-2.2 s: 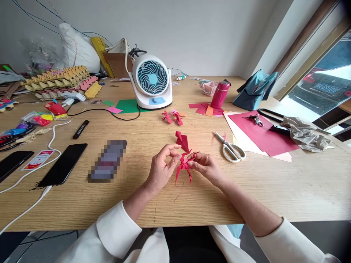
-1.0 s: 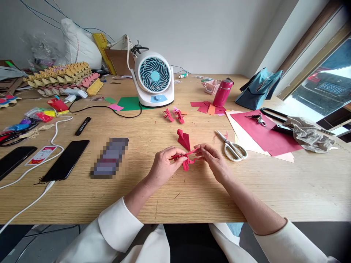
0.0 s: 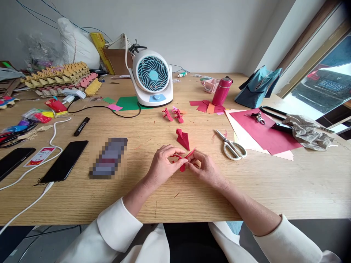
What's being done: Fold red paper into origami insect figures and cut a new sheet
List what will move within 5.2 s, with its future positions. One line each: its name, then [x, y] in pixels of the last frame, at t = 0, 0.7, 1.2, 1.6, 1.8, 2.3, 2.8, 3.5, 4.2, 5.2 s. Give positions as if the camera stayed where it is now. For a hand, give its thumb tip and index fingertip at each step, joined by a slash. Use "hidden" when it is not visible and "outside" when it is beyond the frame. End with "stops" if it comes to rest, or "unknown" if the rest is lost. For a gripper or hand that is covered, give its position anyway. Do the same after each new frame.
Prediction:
left hand: [186, 159]/[186, 157] [189, 158]/[185, 162] [188, 157]/[186, 161] [188, 157]/[186, 161] [190, 159]/[187, 162] [189, 158]/[188, 160] [185, 158]/[187, 158] [190, 161]/[189, 163] stops
right hand: [184, 163]/[186, 166] [190, 157]/[189, 158] [190, 157]/[189, 157] [190, 157]/[190, 158] [189, 158]/[190, 160] [190, 156]/[192, 160] [193, 155]/[189, 159] [190, 160]/[192, 164] [190, 162]/[191, 164] [189, 165]/[190, 167]

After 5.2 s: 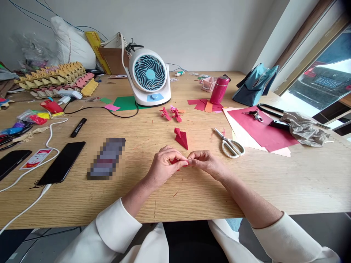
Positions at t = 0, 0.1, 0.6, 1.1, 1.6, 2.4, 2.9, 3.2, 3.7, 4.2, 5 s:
left hand: [188, 162]/[186, 163] [188, 162]/[186, 163] [187, 162]/[187, 154] [187, 162]/[186, 164] [186, 163]/[185, 165] [187, 161]/[186, 163] [186, 161]/[186, 162] [187, 160]/[185, 163] [183, 157]/[181, 162] [184, 158]/[183, 163] [181, 152]/[180, 155]
right hand: [187, 164]/[188, 166] [187, 163]/[189, 167] [189, 159]/[191, 164] [187, 160]/[188, 165] [186, 161]/[188, 165] [184, 163]/[187, 165] [186, 161]/[189, 165] [188, 159]/[190, 165] [189, 153]/[191, 157] [189, 159]/[186, 161] [190, 153]/[191, 151]

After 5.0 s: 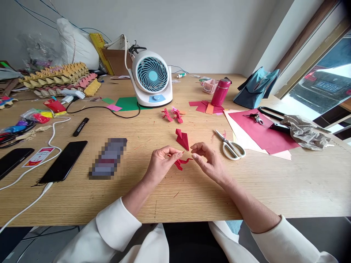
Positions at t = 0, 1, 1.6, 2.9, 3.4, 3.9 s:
red origami insect: [179, 163] [187, 155] stops
right hand: [192, 154]/[192, 152] [188, 156]/[190, 158] [191, 153]/[195, 150] [188, 155]/[190, 159] stops

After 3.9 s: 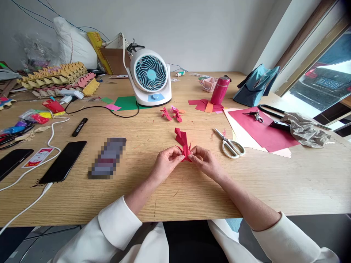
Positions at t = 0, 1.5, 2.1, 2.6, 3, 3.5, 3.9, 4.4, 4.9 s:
red origami insect: [186, 152] [184, 156] [182, 156] [182, 156] [185, 159] [184, 160] [183, 159] [183, 140] [180, 136]
partly folded red paper: [182, 137] [182, 137] [182, 137] [182, 137] [182, 137] [182, 137] [166, 140] [167, 137] [157, 133]
left hand: [186, 156]/[183, 158] [181, 168]/[186, 168] [180, 174]/[189, 164] [180, 175]/[188, 164] [175, 165]/[180, 161] [170, 162]/[173, 161] [166, 148]/[164, 142] [162, 143]/[163, 144] [151, 138]/[152, 141]
right hand: [187, 155]/[191, 159] [188, 162]/[188, 161] [189, 165]/[183, 164] [195, 171]/[182, 162] [204, 153]/[197, 151] [190, 161]/[190, 163] [185, 162]/[191, 167] [186, 143]/[190, 147] [189, 134]/[189, 135]

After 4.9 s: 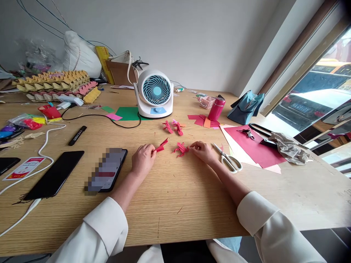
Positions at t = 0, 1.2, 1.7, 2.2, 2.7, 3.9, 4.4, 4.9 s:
partly folded red paper: [161, 146] [177, 157] [174, 164] [173, 166] stops
left hand: [154, 151]/[155, 154] [177, 164]/[173, 166] [176, 166]/[173, 166] [176, 167]/[173, 169] [176, 168]/[174, 170] [174, 161]/[173, 163] [172, 162]/[171, 165] [175, 164]/[172, 152]
right hand: [190, 148]/[190, 149] [177, 161]/[178, 164] [173, 172]/[177, 173] [173, 173]/[178, 176] [174, 175]/[178, 177] [176, 165]/[177, 170] [174, 171]/[175, 169] [177, 164]/[177, 166]

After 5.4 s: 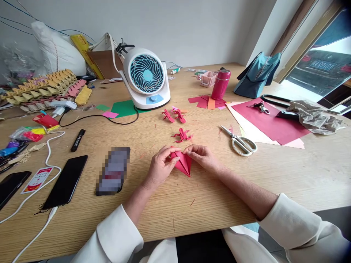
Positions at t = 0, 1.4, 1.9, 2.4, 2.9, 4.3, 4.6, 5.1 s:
partly folded red paper: [183, 162] [182, 169] [182, 167] [181, 172] [180, 174] [174, 179] [174, 179] [179, 169]
left hand: [177, 157]/[181, 152] [180, 159]/[179, 162] [179, 156]/[179, 151] [180, 160]/[179, 164] [181, 161]/[185, 159] [183, 161]/[179, 170] [186, 163]/[181, 172] [188, 170]/[184, 167]
right hand: [186, 152]/[184, 154] [183, 159]/[183, 162] [185, 157]/[186, 159] [185, 157]/[188, 160] [184, 158]/[189, 164] [191, 158]/[185, 160] [192, 161]/[188, 166] [190, 161]/[189, 164]

